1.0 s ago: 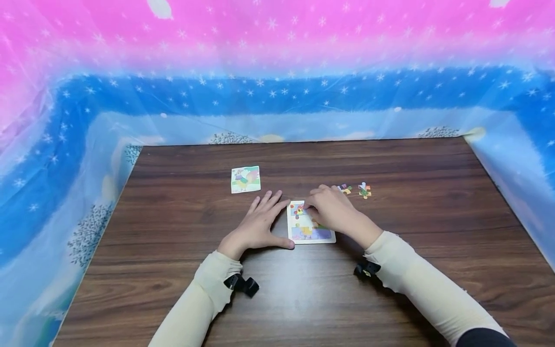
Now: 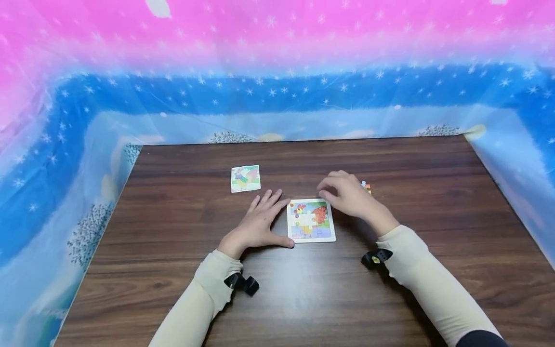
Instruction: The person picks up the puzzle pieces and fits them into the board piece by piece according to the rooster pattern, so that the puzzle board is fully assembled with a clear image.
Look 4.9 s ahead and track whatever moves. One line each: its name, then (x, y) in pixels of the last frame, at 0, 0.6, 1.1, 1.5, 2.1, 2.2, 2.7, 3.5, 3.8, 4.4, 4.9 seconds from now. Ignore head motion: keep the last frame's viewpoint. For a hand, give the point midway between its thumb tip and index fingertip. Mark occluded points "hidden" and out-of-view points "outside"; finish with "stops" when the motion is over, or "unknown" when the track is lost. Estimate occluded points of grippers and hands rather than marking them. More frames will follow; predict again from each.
blue, yellow and purple edge puzzle piece: hidden (345, 189) (341, 191) (321, 201) (298, 218) stops
right hand: (311, 192) (337, 188) (336, 189) (316, 200) (292, 219) (293, 218) (293, 220) (290, 219) (292, 221) (327, 206) (353, 186)

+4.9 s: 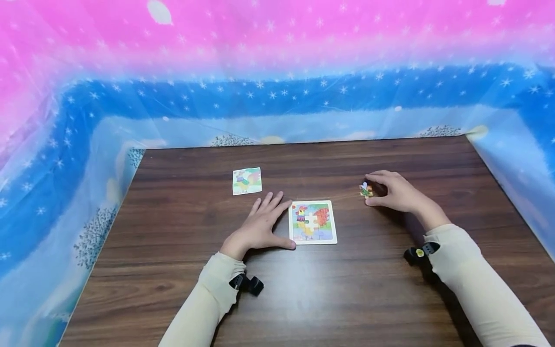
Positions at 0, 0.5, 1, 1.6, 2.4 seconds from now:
green, orange and white center puzzle piece: (366, 190) (367, 192) (361, 198) (321, 216) (311, 220)
right hand: (354, 187) (355, 193) (351, 199) (311, 215) (303, 220)

